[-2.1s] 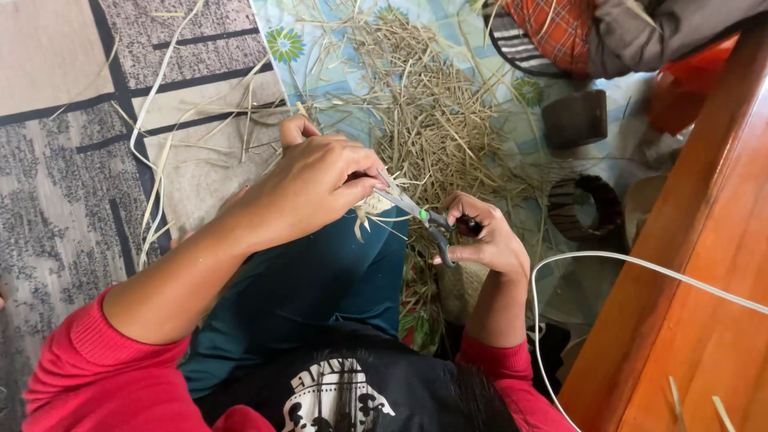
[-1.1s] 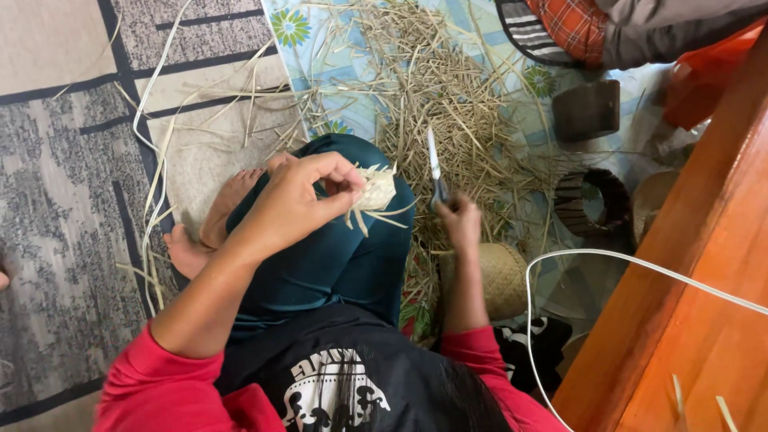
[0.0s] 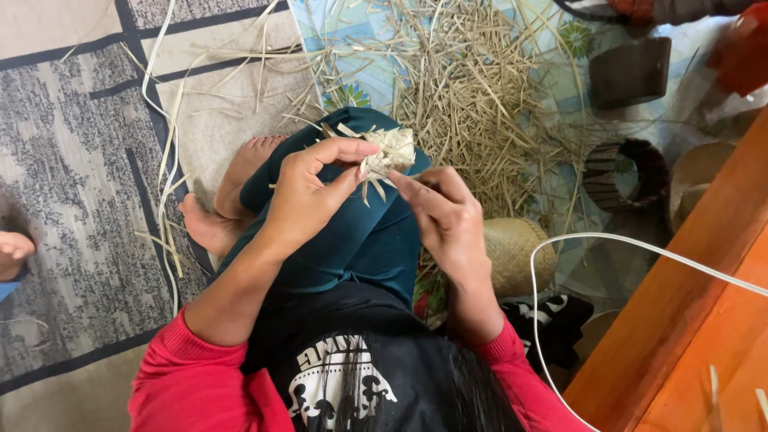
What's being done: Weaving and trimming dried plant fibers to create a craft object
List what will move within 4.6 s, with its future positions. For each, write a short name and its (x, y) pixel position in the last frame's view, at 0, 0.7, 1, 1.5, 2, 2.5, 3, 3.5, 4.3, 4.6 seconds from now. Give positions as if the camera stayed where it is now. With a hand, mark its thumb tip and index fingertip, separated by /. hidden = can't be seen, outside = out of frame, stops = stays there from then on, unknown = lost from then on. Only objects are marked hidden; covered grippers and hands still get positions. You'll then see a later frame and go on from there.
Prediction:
small woven straw craft piece: (389, 152) (388, 151) (391, 154) (387, 161) (389, 157) (381, 157) (386, 153) (380, 148) (374, 149) (377, 166)
left hand: (366, 170)/(378, 147) (364, 168)/(371, 145) (365, 172)/(372, 141) (363, 174)/(363, 148) (363, 179)/(366, 146) (354, 175)/(344, 150) (367, 181)/(348, 146) (358, 177)/(343, 145) (354, 172)/(337, 134) (355, 186)/(345, 146)
right hand: (405, 193)/(390, 177) (421, 192)/(385, 170) (426, 196)/(385, 173) (415, 200)/(381, 175) (425, 198)/(381, 178) (408, 198)/(373, 173) (415, 202)/(381, 174) (403, 196)/(376, 172) (409, 184)/(374, 173) (404, 199)/(374, 187)

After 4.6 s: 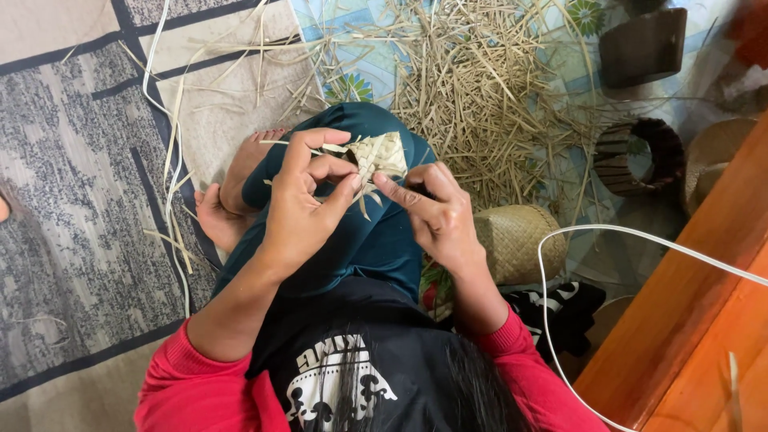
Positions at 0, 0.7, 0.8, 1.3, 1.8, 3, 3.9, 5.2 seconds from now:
small woven straw craft piece: (378, 156) (368, 161) (369, 159) (366, 158) (388, 167) (391, 170) (389, 175) (383, 174)
left hand: (357, 178)/(344, 137) (350, 200)/(355, 194) (352, 196)/(355, 193) (355, 183)/(353, 176) (368, 188)/(378, 161) (368, 177)/(379, 181) (361, 190)/(373, 186) (364, 187)/(359, 189)
right hand: (408, 189)/(376, 179) (388, 193)/(377, 177) (388, 194)/(378, 179) (381, 189)/(372, 174) (399, 188)/(384, 184) (407, 187)/(389, 180) (411, 190)/(387, 184) (404, 192)/(391, 183)

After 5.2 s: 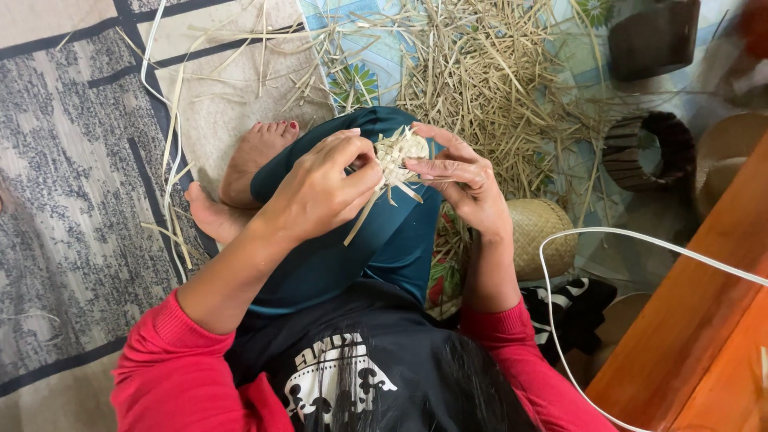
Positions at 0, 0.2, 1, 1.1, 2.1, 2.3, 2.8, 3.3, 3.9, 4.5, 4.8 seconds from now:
right hand: (420, 175)/(407, 165) (419, 176)/(406, 164) (422, 177)/(405, 167) (425, 180)/(405, 174) (443, 200)/(398, 184) (440, 195)/(394, 174) (441, 195)/(398, 172) (446, 201)/(399, 179) (430, 192)/(391, 170) (421, 186)/(390, 171) (420, 182)/(391, 173)

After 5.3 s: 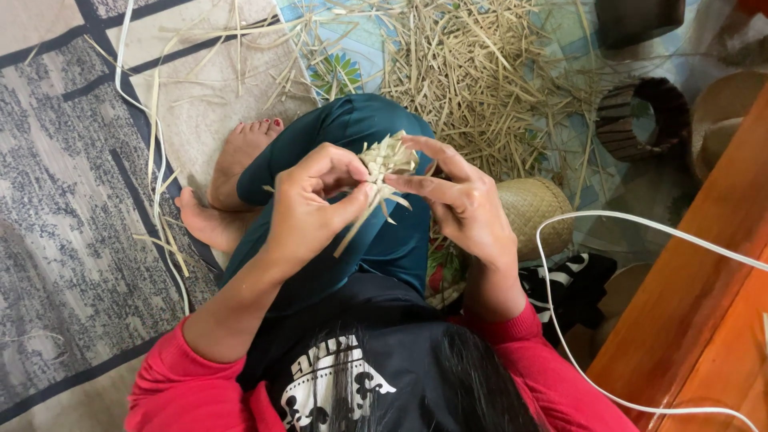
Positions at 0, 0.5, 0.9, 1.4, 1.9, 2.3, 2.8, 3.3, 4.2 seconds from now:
left hand: (368, 187)/(366, 175) (360, 169)/(374, 166) (355, 173)/(363, 169) (359, 173)/(378, 159) (355, 171)/(377, 150) (364, 178)/(393, 162) (364, 188)/(363, 156) (361, 181)/(360, 169) (362, 184)/(361, 165)
right hand: (428, 178)/(388, 180) (420, 170)/(381, 167) (413, 167)/(376, 166) (412, 167)/(375, 170) (407, 167)/(377, 164) (393, 177)/(384, 153) (389, 181)/(379, 163) (387, 181)/(377, 166) (388, 183)/(375, 170)

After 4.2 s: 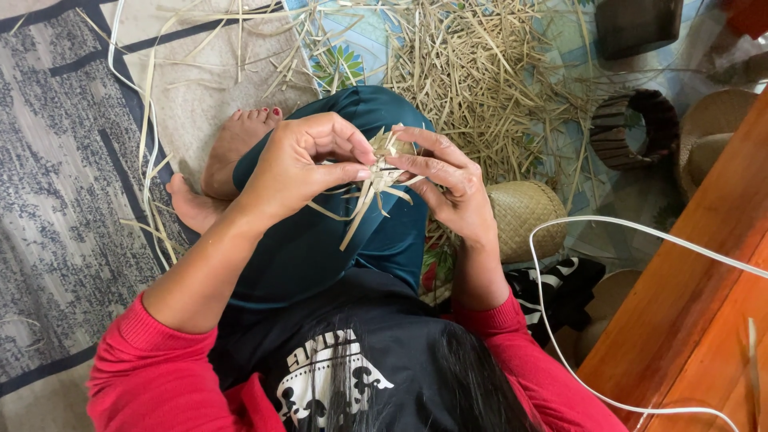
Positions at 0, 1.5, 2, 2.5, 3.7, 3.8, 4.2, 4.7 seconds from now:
small woven straw craft piece: (388, 157) (389, 136) (387, 137) (384, 133) (389, 138) (388, 142) (387, 153) (381, 154)
thin dark metal weaving tool: hidden (404, 183) hidden hidden (399, 178) (411, 189) (428, 134) hidden
left hand: (370, 174)/(371, 154) (381, 170)/(371, 160) (380, 171)/(375, 168) (375, 165)/(371, 164) (373, 161)/(367, 158) (372, 161)/(364, 157) (379, 174)/(371, 175) (368, 172)/(361, 178)
right hand: (397, 174)/(386, 159) (388, 177)/(395, 179) (384, 171)/(389, 179) (382, 162)/(384, 170) (382, 169)/(384, 175) (380, 185)/(388, 187) (404, 146)/(400, 128) (403, 141)/(408, 153)

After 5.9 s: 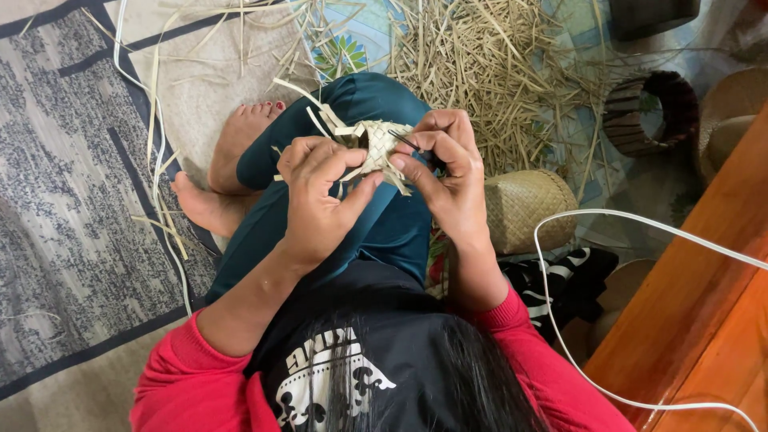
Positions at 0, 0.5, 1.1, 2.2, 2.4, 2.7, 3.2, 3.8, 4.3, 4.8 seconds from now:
small woven straw craft piece: (379, 145) (383, 144) (379, 144) (387, 143) (386, 142) (388, 137) (392, 130) (387, 130) (387, 129) (392, 114)
thin dark metal weaving tool: (408, 143) (401, 153) (416, 140) (427, 146) (430, 139) (434, 123) (413, 151) (388, 185) (390, 175) hidden
left hand: (383, 169)/(368, 156) (381, 171)/(369, 172) (371, 163)/(368, 159) (389, 172)/(384, 153) (387, 168)/(381, 153) (381, 154)/(380, 134) (378, 150)/(377, 125) (364, 152)/(374, 131) (368, 144)/(373, 134) (369, 119)/(374, 134)
right hand: (393, 155)/(398, 146) (395, 158)/(399, 171) (398, 136)/(404, 141) (400, 146)/(409, 151) (403, 143)/(409, 151) (404, 127)/(407, 139) (377, 162)/(387, 150) (383, 160)/(380, 152) (380, 157)/(379, 149) (384, 139)/(385, 141)

